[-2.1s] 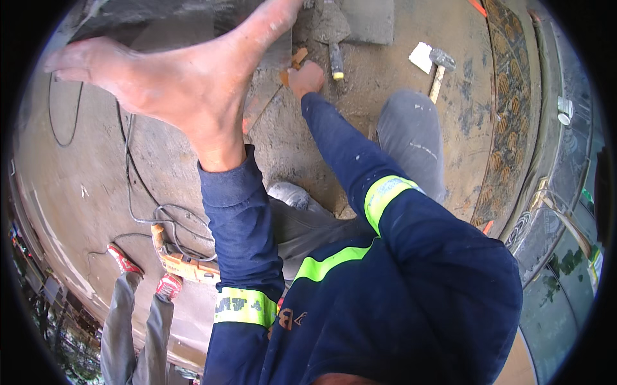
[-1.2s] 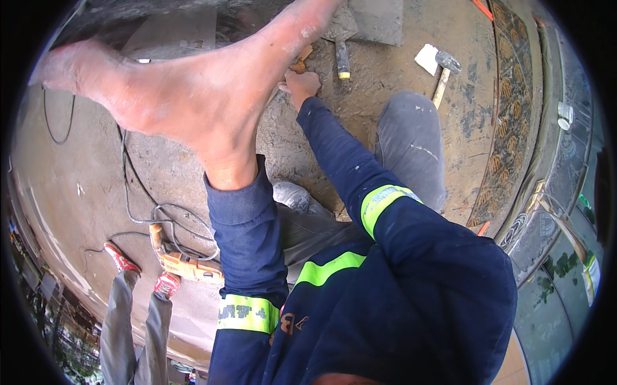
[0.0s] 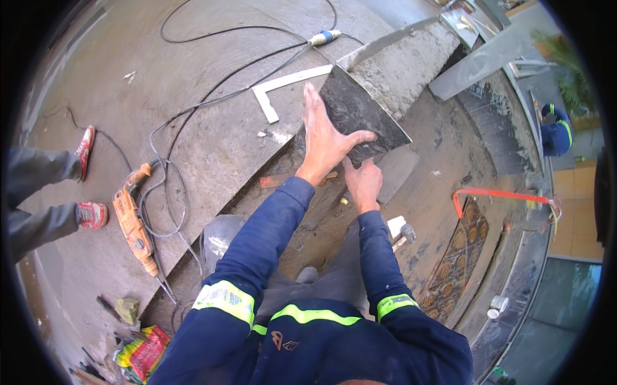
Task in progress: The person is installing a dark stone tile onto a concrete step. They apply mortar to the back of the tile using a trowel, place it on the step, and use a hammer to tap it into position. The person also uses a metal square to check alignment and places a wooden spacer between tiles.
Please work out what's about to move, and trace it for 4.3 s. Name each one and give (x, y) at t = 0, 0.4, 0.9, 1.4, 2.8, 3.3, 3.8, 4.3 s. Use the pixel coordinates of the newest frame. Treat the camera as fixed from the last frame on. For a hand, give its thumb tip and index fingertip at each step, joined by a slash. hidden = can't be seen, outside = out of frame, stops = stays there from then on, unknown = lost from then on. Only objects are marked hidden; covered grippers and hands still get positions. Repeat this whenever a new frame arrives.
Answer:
wooden-handled hammer: (402, 240) (402, 240) (402, 240) (402, 240) (335, 206) (309, 191) (315, 175) (312, 183)
dark stone tile: (362, 117) (363, 125) (366, 121) (338, 116) (357, 120) (352, 125) (354, 123) (357, 121)
left hand: (370, 141)/(307, 86) (366, 153)/(307, 112) (368, 153)/(307, 110) (351, 145)/(306, 109) (362, 151)/(299, 102) (364, 148)/(306, 102) stops
right hand: (344, 158)/(358, 161) (354, 161)/(366, 173) (374, 182)/(380, 184) (347, 224)/(353, 226) (337, 220)/(332, 204) (340, 205)/(347, 206) (341, 194)/(348, 195) (346, 199)/(340, 186)

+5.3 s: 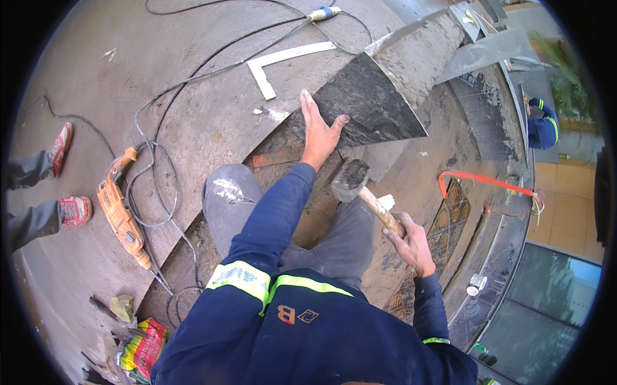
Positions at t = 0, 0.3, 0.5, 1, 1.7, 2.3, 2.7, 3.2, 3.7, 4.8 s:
wooden-handled hammer: (366, 195) (363, 159) (356, 139) (352, 136) (354, 158) (335, 157) (342, 123) (317, 173) (308, 163) (316, 181)
dark stone tile: (364, 108) (367, 107) (369, 107) (374, 110) (372, 105) (369, 107) (371, 105) (360, 110) (354, 111) (335, 106)
left hand: (354, 119)/(303, 87) (360, 127)/(307, 92) (366, 136)/(314, 91) (366, 139)/(336, 98) (366, 136)/(309, 89) (361, 133)/(320, 89) (349, 124)/(337, 91) (348, 134)/(303, 75) (343, 132)/(297, 74) (342, 125)/(298, 73)
right hand: (387, 231)/(395, 217) (379, 197)/(389, 186) (382, 173)/(395, 163) (377, 170)/(393, 163) (380, 183)/(397, 178) (366, 174)/(385, 165) (370, 159)/(389, 158) (334, 191)/(340, 186) (315, 182)/(322, 178) (306, 181)/(309, 184)

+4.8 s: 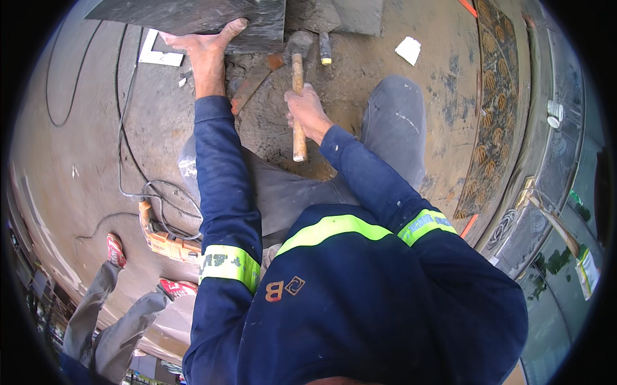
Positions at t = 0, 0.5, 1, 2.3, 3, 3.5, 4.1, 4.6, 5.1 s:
wooden-handled hammer: (298, 82) (297, 80) (295, 90) (255, 84) (287, 104) (280, 146) stops
white L-shaped metal square: (148, 52) (148, 52) (148, 52) (148, 52) (148, 52) (148, 52) (157, 32) (174, 32) (158, 36)
dark stone tile: (212, 17) outside outside outside outside (229, 2) (176, 21) (167, 32) (177, 25)
left hand: (248, 20)/(167, 28) (267, 21)/(167, 28) (276, 9)/(174, 15) (265, 20)/(166, 27) (262, 20)/(167, 26) (153, 34)/(140, 45) (174, 45)/(148, 59) (167, 54)/(173, 61) (150, 79)/(154, 70)
right hand: (285, 93)/(293, 91) (293, 92)/(301, 89) (314, 83)/(314, 81) (295, 83)/(283, 65) (315, 112)/(310, 98) (317, 34)/(339, 2) outside outside outside

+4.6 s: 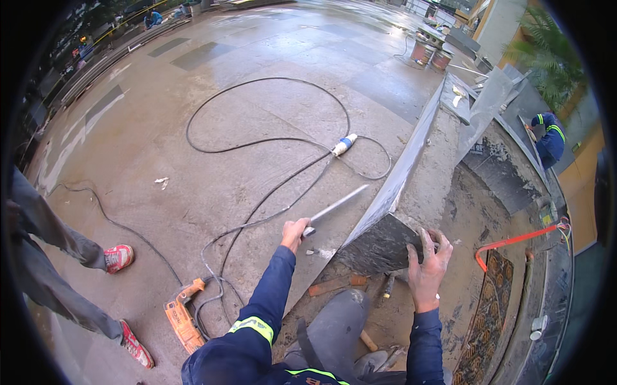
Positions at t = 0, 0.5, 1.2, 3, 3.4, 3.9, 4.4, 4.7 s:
white L-shaped metal square: (322, 213) (328, 214) (364, 217) (362, 216) (363, 216) (365, 214) (359, 210) (346, 238)
left hand: (308, 221)/(305, 228) (304, 233)/(303, 226) (357, 235)/(353, 226) (365, 251)/(353, 220) (355, 237)/(357, 222) (358, 219)/(360, 222) (360, 215)/(355, 215) (354, 214)/(357, 211)
right hand: (413, 249)/(424, 230) (414, 247)/(424, 229) (414, 246)/(424, 228) (413, 249)/(422, 227) (413, 247)/(423, 226) (411, 246)/(421, 226) (409, 248)/(423, 226) (392, 277)/(401, 277)

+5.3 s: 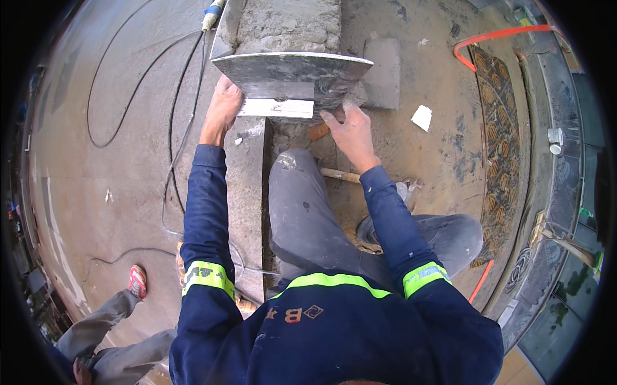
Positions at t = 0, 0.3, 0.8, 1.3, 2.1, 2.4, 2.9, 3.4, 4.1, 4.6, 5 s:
white L-shaped metal square: (251, 107) (250, 107) (249, 107) (250, 106) (205, 126) stops
dark stone tile: (291, 82) (288, 83) (284, 80) (289, 79) (290, 77) (266, 78) (252, 128) (261, 127) (261, 127) (256, 131) (262, 129)
left hand: (242, 76)/(249, 70) (244, 80)/(247, 72) (243, 79)/(248, 74) (242, 77)/(249, 72) (203, 112)/(186, 108) (289, 117)/(230, 94) (292, 116)/(247, 107) (317, 117)/(274, 106) (318, 117)/(284, 116) (311, 118)/(276, 112) (319, 115)/(289, 109)
right hand: (328, 113)/(337, 104) (324, 112)/(334, 107) (324, 110)/(336, 107) (325, 109)/(337, 106) (345, 118)/(348, 111) (338, 138)/(337, 136) (319, 116)/(319, 117) (322, 114)/(318, 114) (320, 112)/(318, 122) (310, 117)/(305, 121) (312, 117)/(307, 120)

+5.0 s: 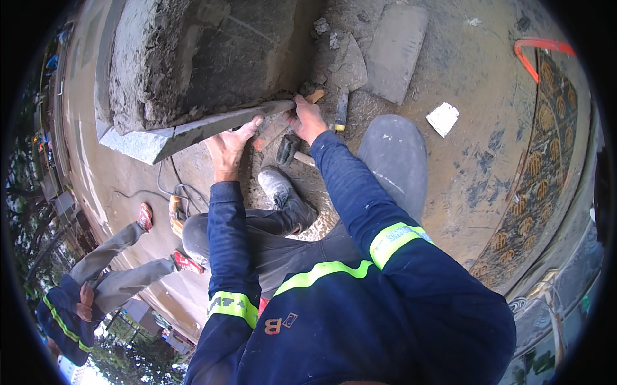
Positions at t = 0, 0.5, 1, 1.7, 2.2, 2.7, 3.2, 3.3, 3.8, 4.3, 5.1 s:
dark stone tile: (210, 127) (212, 122) (201, 95) (184, 122) (184, 122) (184, 122) (184, 122) (184, 122) (184, 122) (184, 122) (209, 107)
left hand: (261, 117)/(235, 106) (266, 121)/(243, 111) (267, 108)/(193, 96) (176, 143)/(170, 145) (173, 179)/(171, 170) (114, 182)/(114, 153) (101, 184)/(108, 173) (102, 188)/(113, 186) (97, 174)/(113, 182) (125, 144)/(123, 138) (232, 112)/(148, 115)
right hand: (297, 95)/(293, 97) (305, 124)/(309, 129) (296, 161)/(310, 157) (186, 145)/(194, 142) (193, 193)/(193, 185) (166, 196)/(149, 178) unknown

